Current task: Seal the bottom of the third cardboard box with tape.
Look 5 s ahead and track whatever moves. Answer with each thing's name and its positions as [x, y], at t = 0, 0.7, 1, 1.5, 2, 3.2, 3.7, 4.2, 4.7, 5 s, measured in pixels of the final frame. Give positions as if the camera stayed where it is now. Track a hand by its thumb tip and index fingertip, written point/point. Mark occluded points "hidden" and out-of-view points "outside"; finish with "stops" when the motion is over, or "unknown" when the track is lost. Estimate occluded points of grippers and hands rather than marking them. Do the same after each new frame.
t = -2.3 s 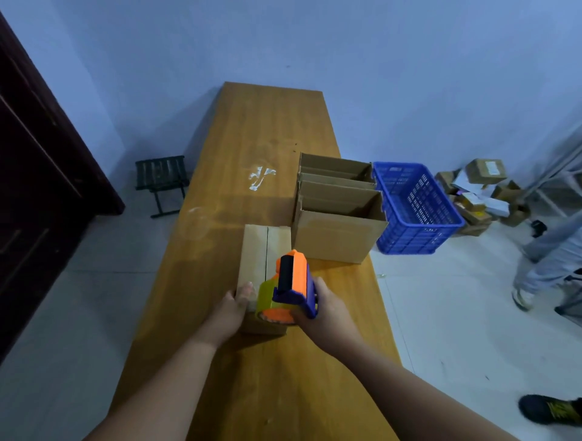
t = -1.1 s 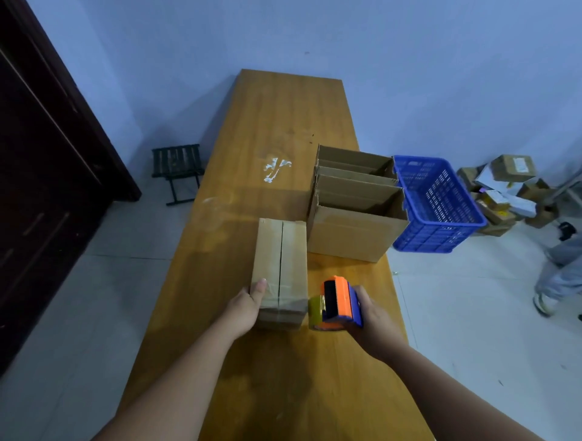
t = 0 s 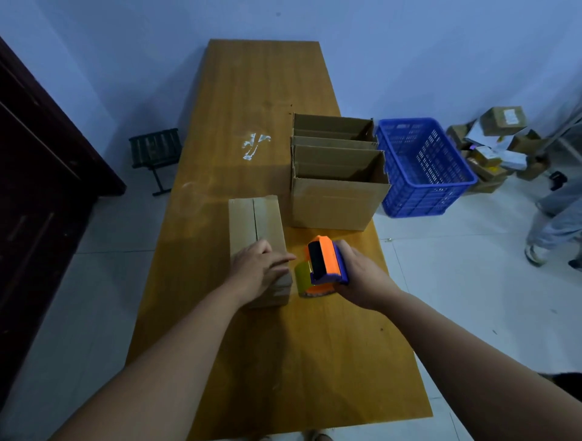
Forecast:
orange and blue tape dispenser: [322, 267] [329, 276] [352, 270] [338, 279] [343, 282] [340, 285] [378, 294] [366, 293] [360, 291] [360, 290]
left hand: [289, 265]/[297, 256] [288, 260]/[294, 250] [288, 260]/[295, 252] [288, 260]/[293, 251] [291, 260]/[296, 253] [291, 260]/[296, 253] [287, 259]/[293, 255] [299, 264]/[293, 257] [296, 266]/[294, 258] [278, 242]/[285, 237]
right hand: [322, 284]/[324, 250] [337, 285]/[332, 251] [356, 278]/[354, 252] [333, 297]/[336, 247] [312, 280]/[321, 257] [308, 284]/[321, 276] [349, 295]/[352, 288] [333, 285]/[349, 262] [329, 284]/[338, 261] [331, 290]/[334, 262]

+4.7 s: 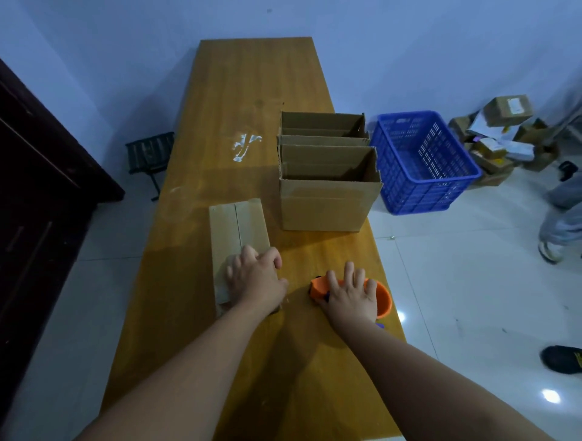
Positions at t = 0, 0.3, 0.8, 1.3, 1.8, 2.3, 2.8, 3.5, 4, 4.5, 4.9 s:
small closed cardboard box: [243, 256] [246, 257] [243, 258] [243, 260] [244, 260] [244, 257] [241, 258] [244, 259] [243, 259] [242, 264] [231, 275]
orange and blue tape dispenser: [351, 298] [351, 298] [344, 309] [344, 309] [344, 309] [344, 309] [344, 309] [344, 309] [344, 309] [342, 301] [342, 303]
left hand: [284, 273]/[280, 265] [262, 249]/[269, 243] [239, 277]/[251, 265] [208, 316]/[223, 291] [221, 316]/[228, 292] [225, 309]/[228, 285] [228, 295]/[231, 261] [233, 306]/[237, 272] [238, 297]/[240, 262] [231, 317]/[246, 271] [246, 305]/[253, 271]
right hand: [321, 291]/[330, 266] [323, 296]/[326, 267] [289, 275]/[266, 259] [283, 283]/[261, 267] [281, 297]/[264, 271] [278, 297]/[269, 272] [267, 304]/[267, 271] [277, 298]/[266, 268] [275, 298]/[267, 266] [335, 317]/[346, 269] [336, 315]/[355, 262]

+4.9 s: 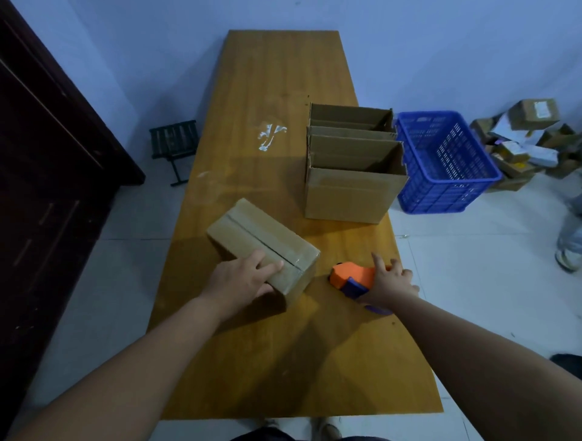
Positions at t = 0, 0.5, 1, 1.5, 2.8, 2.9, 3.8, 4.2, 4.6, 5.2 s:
small closed cardboard box: [264, 252] [284, 268] [306, 286] [297, 276] [297, 276] [297, 276] [288, 280] [290, 278] [283, 250] [283, 250]
orange and blue tape dispenser: [363, 286] [364, 257] [332, 241] [294, 281] [283, 262] [291, 266] [295, 289] [304, 297] [282, 265] [278, 260]
left hand: [274, 281]/[281, 251] [312, 276]/[320, 254] [313, 273]/[308, 246] [245, 233]/[280, 258] [258, 265]/[258, 264] [260, 265]/[259, 262] [248, 299]/[251, 294] [257, 303]/[260, 300] [251, 264]/[254, 264] [247, 279]/[251, 278]
right hand: [354, 300]/[375, 251] [350, 273]/[373, 243] [332, 257]/[324, 225] [311, 290]/[290, 267] [284, 290]/[312, 230] [296, 289]/[314, 245] [307, 289]/[318, 261] [313, 292]/[322, 265] [298, 265]/[310, 239] [297, 263]/[306, 231]

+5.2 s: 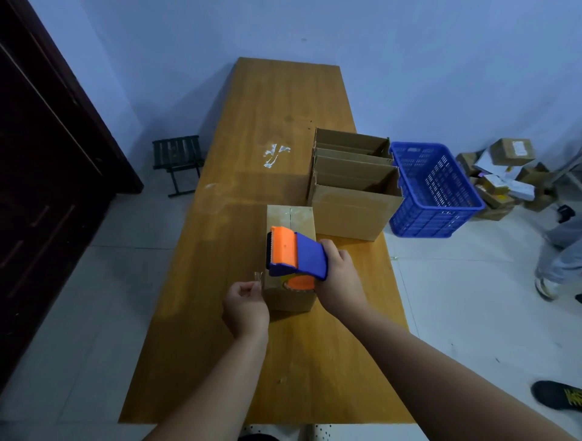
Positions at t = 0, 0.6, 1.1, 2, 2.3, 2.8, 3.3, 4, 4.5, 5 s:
orange and blue tape dispenser: [296, 258] [296, 254] [295, 259] [290, 257] [290, 257] [292, 258] [299, 262] [295, 261] [315, 263] [331, 257]
left hand: [254, 283]/[258, 283] [253, 282]/[256, 282] [253, 283]/[257, 282] [259, 284]/[260, 287] [261, 288]/[265, 296] [251, 300]/[256, 282] [262, 263]/[260, 268] [259, 270]/[266, 289] [265, 262]/[269, 284] [266, 262]/[269, 293]
right hand: [302, 269]/[312, 241] [303, 277]/[307, 253] [305, 283]/[309, 260] [305, 279]/[307, 255] [305, 279]/[307, 255] [301, 276]/[308, 255] [298, 283]/[309, 259] [306, 278]/[309, 251] [324, 277]/[328, 247] [331, 270]/[336, 248]

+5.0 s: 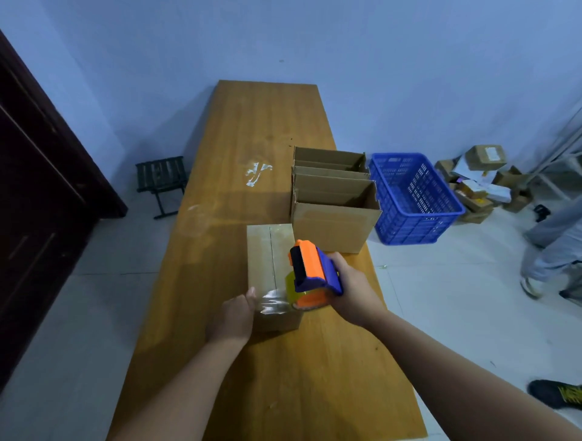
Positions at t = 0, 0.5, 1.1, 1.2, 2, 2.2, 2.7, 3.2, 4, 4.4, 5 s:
orange and blue tape dispenser: [313, 275] [325, 282] [337, 291] [336, 294] [333, 302] [329, 304] [327, 305] [349, 296] [334, 300] [353, 304] [343, 292]
left hand: [249, 284]/[254, 315] [248, 285]/[252, 309] [251, 285]/[249, 308] [251, 285]/[250, 309] [271, 311]/[293, 273] [282, 296]/[295, 276] [305, 286]/[307, 262] [305, 287]/[307, 262] [315, 290]/[308, 264] [313, 294]/[308, 265] [306, 288]/[309, 264]
right hand: [314, 288]/[317, 266] [329, 291]/[332, 266] [336, 302]/[342, 281] [337, 304]/[342, 284] [339, 316]/[343, 288] [327, 327]/[336, 292] [321, 320]/[332, 294] [345, 308]/[353, 283] [332, 320]/[328, 269] [318, 295]/[334, 295] [320, 297]/[329, 285]

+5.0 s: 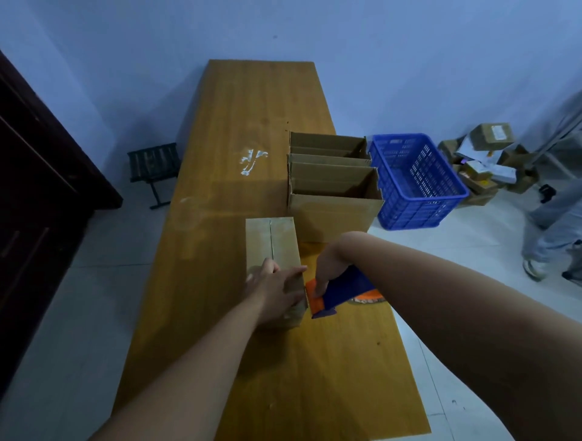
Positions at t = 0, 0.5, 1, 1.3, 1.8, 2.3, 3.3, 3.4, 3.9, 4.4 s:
orange and blue tape dispenser: [343, 291] [367, 312] [359, 309] [356, 310] [351, 319] [360, 346] stops
left hand: [304, 286]/[307, 260] [304, 286]/[307, 262] [314, 292]/[291, 242] [312, 290]/[291, 241] [301, 253]/[281, 233] [258, 284]/[265, 281] [254, 314]/[256, 286] [257, 313]/[255, 287] [258, 311]/[256, 284] [269, 301]/[266, 276]
right hand: [319, 296]/[328, 282] [343, 310]/[345, 297] [333, 311]/[336, 277] [335, 320]/[329, 282] [319, 309]/[317, 273] [305, 299]/[284, 279] [302, 310]/[284, 283] [302, 310]/[285, 284] [303, 311]/[292, 285] [294, 307]/[290, 287]

